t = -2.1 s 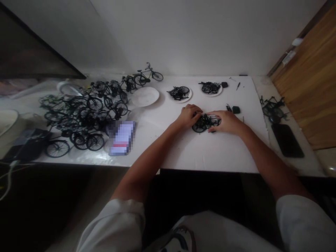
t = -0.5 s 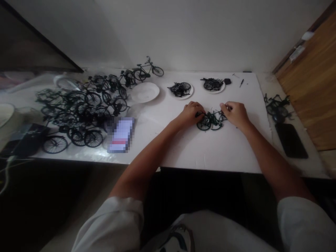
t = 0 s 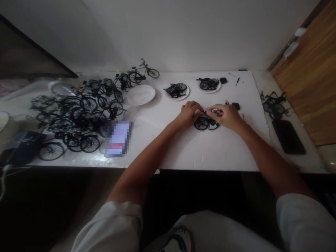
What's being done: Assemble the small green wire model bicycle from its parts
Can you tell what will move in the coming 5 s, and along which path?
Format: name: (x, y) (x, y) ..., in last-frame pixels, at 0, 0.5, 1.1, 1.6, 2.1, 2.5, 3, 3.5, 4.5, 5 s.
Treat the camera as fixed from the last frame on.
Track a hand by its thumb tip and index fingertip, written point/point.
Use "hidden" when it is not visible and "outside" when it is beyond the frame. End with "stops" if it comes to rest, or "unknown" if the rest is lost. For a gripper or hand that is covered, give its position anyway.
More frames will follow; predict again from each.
left hand: (201, 113)/(203, 112) (204, 115)/(206, 108) (203, 110)/(204, 108) (201, 109)/(202, 105) (199, 108)/(199, 98) (196, 108)/(199, 99) (206, 113)/(207, 107) (202, 105)/(203, 102) (198, 102)/(200, 102) (192, 112)/(194, 107)
right hand: (208, 112)/(210, 111) (209, 113)/(211, 115) (212, 108)/(217, 112) (211, 109)/(216, 112) (212, 109)/(216, 112) (210, 109)/(215, 113) (208, 112)/(210, 113) (208, 111)/(210, 113) (212, 106)/(213, 107) (214, 105)/(215, 107)

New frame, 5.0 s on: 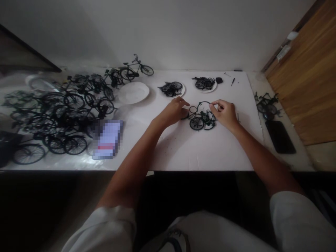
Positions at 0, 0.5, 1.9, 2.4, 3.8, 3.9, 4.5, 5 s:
green model bicycle frame: (206, 118) (206, 118) (205, 113) (205, 113) (202, 105) (201, 103) (200, 108) (206, 110)
left hand: (187, 112)/(190, 106) (185, 118)/(191, 111) (194, 112)/(195, 111) (195, 116)/(206, 112) (202, 107)/(200, 101) (201, 106)/(200, 101) (204, 111)/(201, 98) (205, 116)/(206, 112)
right hand: (210, 105)/(211, 107) (211, 106)/(212, 108) (209, 107)/(213, 109) (209, 106)/(207, 105) (208, 103)/(209, 105) (206, 106)/(208, 102) (203, 109)/(207, 109) (207, 105)/(209, 105)

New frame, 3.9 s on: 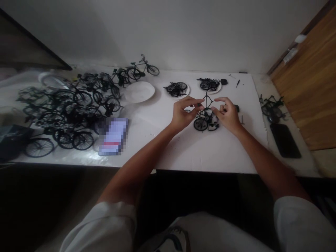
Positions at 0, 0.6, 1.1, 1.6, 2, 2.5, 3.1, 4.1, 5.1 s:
green model bicycle frame: (206, 104) (205, 109) (211, 111) (207, 110) (195, 104) (197, 102) (199, 100) (197, 101) (199, 103)
left hand: (206, 107)/(206, 102) (209, 112)/(206, 99) (210, 116)/(210, 113) (210, 113)/(208, 113) (195, 98)/(196, 102) (195, 95)/(193, 101) (196, 97)/(194, 101) (200, 103)/(194, 100) (195, 104)/(192, 98)
right hand: (210, 107)/(213, 103) (208, 110)/(212, 110) (212, 106)/(213, 107) (208, 111)/(210, 115) (213, 116)/(216, 110) (213, 113)/(215, 114) (213, 113)/(214, 114) (208, 120)/(213, 118) (212, 111)/(213, 111)

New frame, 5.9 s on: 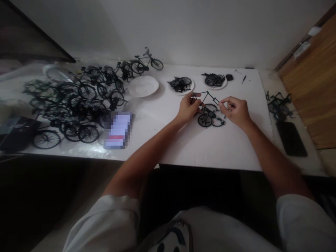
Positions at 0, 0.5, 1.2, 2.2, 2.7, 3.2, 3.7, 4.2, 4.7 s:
green model bicycle frame: (205, 99) (208, 103) (210, 101) (205, 107) (201, 103) (201, 104) (199, 102) (202, 107) (203, 108)
tiny dark bicycle fitting: hidden hidden hidden hidden hidden (218, 120) (221, 119) (222, 101) (218, 104)
left hand: (200, 100)/(200, 96) (203, 104)/(207, 100) (213, 108)/(215, 101) (215, 105)/(217, 110) (208, 99)/(211, 104) (208, 100)/(210, 104) (207, 98)/(211, 103) (211, 105)/(214, 109) (210, 106)/(211, 112)
right hand: (218, 105)/(220, 106) (214, 108)/(217, 109) (215, 106)/(221, 109) (211, 110)/(214, 110) (219, 123)/(224, 119) (219, 123)/(221, 121) (221, 122)/(222, 121) (221, 102)/(221, 101) (217, 106)/(218, 105)

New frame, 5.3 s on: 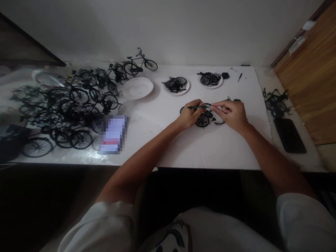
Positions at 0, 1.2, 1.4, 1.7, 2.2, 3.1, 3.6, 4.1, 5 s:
green model bicycle frame: (198, 108) (199, 104) (197, 103) (193, 100) (196, 101) (193, 102) (195, 103) (197, 102) (202, 99)
left hand: (205, 104)/(203, 112) (206, 104)/(208, 109) (206, 104)/(208, 101) (206, 102)/(204, 94) (208, 104)/(205, 102) (206, 102)/(207, 108) (202, 107)/(209, 105) (203, 102)/(210, 102) (206, 96)/(205, 103)

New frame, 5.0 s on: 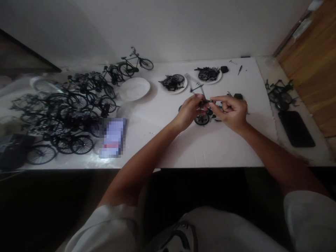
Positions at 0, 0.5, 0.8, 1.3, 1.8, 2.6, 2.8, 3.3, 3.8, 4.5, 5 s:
green model bicycle frame: (200, 95) (191, 99) (192, 99) (191, 98) (193, 95) (194, 92) (193, 92) (191, 96) (191, 100) (194, 102) (198, 108)
left hand: (204, 92)/(203, 100) (210, 102)/(210, 102) (211, 104)/(209, 103) (210, 105)/(206, 99) (210, 105)/(203, 97) (200, 93)/(206, 106) (199, 93)/(205, 106) (205, 97)/(207, 106) (205, 95)/(206, 104) (204, 101)/(199, 100) (207, 109)/(201, 100)
right hand: (210, 104)/(210, 100) (208, 107)/(208, 103) (206, 109)/(206, 106) (207, 109)/(207, 106) (208, 109)/(209, 109) (209, 106)/(209, 102) (207, 108)/(207, 102) (211, 103)/(210, 100) (209, 102)/(208, 100) (206, 106)/(207, 104) (208, 107)/(209, 105)

